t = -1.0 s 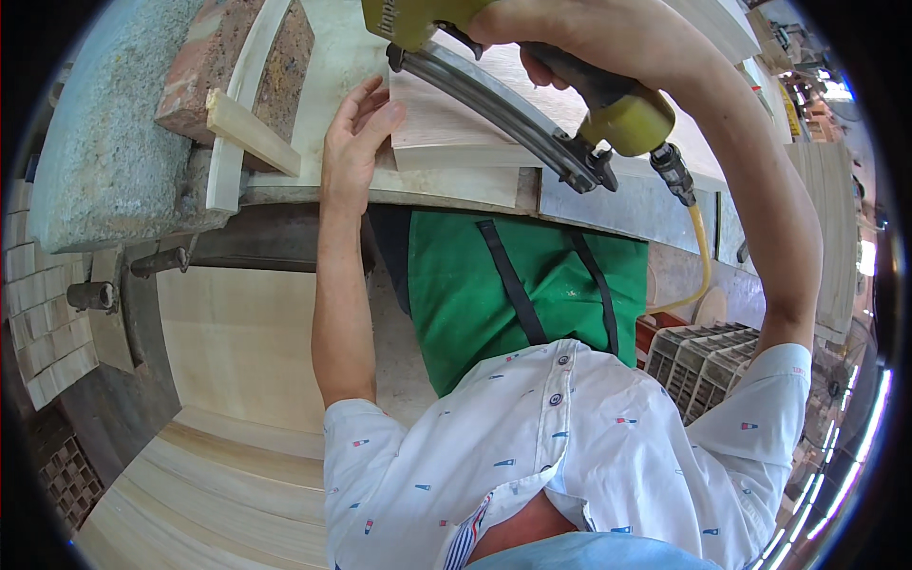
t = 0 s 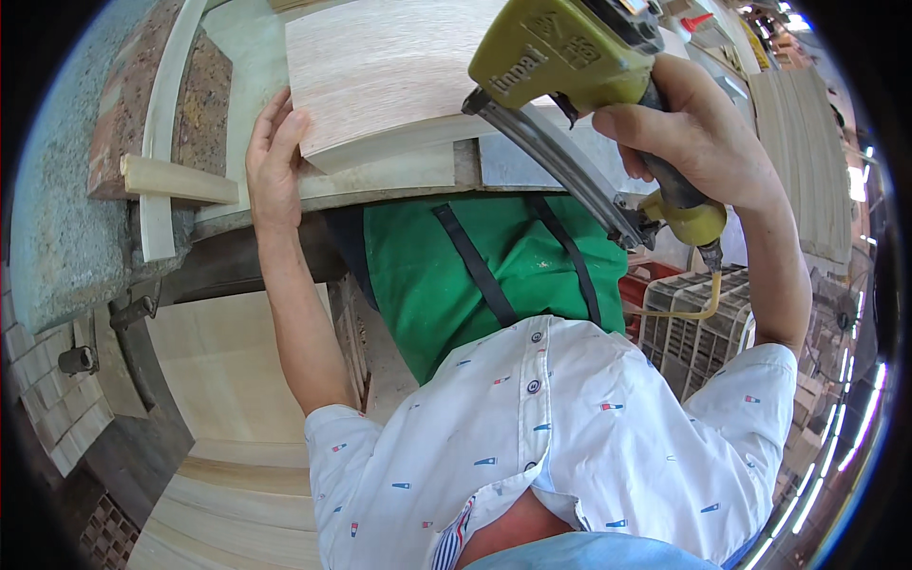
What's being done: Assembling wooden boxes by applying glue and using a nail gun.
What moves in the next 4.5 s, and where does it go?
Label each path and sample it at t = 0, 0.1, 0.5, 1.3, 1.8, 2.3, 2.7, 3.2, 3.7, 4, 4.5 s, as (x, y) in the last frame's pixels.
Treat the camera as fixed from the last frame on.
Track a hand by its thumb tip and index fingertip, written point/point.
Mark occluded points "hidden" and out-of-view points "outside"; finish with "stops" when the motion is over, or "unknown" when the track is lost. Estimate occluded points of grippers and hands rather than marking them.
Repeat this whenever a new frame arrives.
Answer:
olive-green pneumatic nail gun: (606, 100) (607, 99) (615, 97) (698, 129) (761, 161) (747, 153) (747, 154) (773, 161) (722, 111) (716, 115) (726, 132)
long pale wooden box: (406, 71) (404, 69) (407, 68) (462, 79) (496, 82) (487, 80) (496, 76) (505, 72) (497, 69) (482, 58) (506, 58)
left hand: (298, 109)/(291, 89) (297, 108)/(291, 90) (293, 110)/(285, 91) (284, 116)/(276, 100) (272, 123)/(272, 104) (265, 124)/(264, 109) unknown
right hand: (601, 118)/(606, 107) (598, 119)/(604, 109) (612, 112)/(616, 101) (684, 132)/(681, 127) (755, 158)/(749, 155) (737, 150)/(733, 149) (740, 144)/(734, 147) (774, 151)/(773, 152) (712, 123)/(704, 111) (704, 128)/(706, 117) (689, 129)/(684, 113)

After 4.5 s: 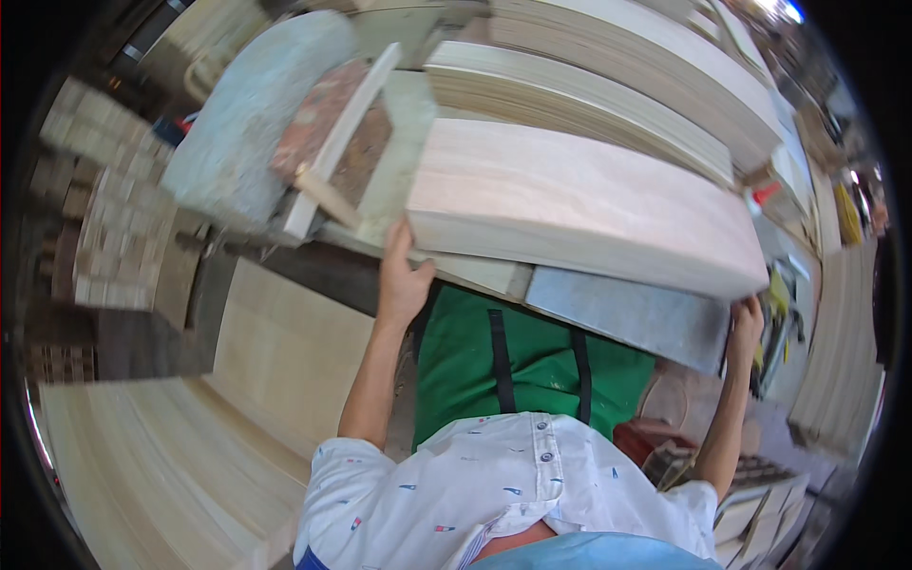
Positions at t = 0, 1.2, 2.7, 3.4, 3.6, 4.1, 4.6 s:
long pale wooden box: (584, 207) (740, 100) (223, 230) (169, 434) (206, 436) (290, 387) (287, 381)
right hand: (739, 305)/(740, 288) (784, 210)/(820, 184) (740, 206)/(758, 217) (720, 209)/(733, 200) (741, 212)/(751, 213) (751, 225)/(744, 233) (696, 271)/(692, 263)

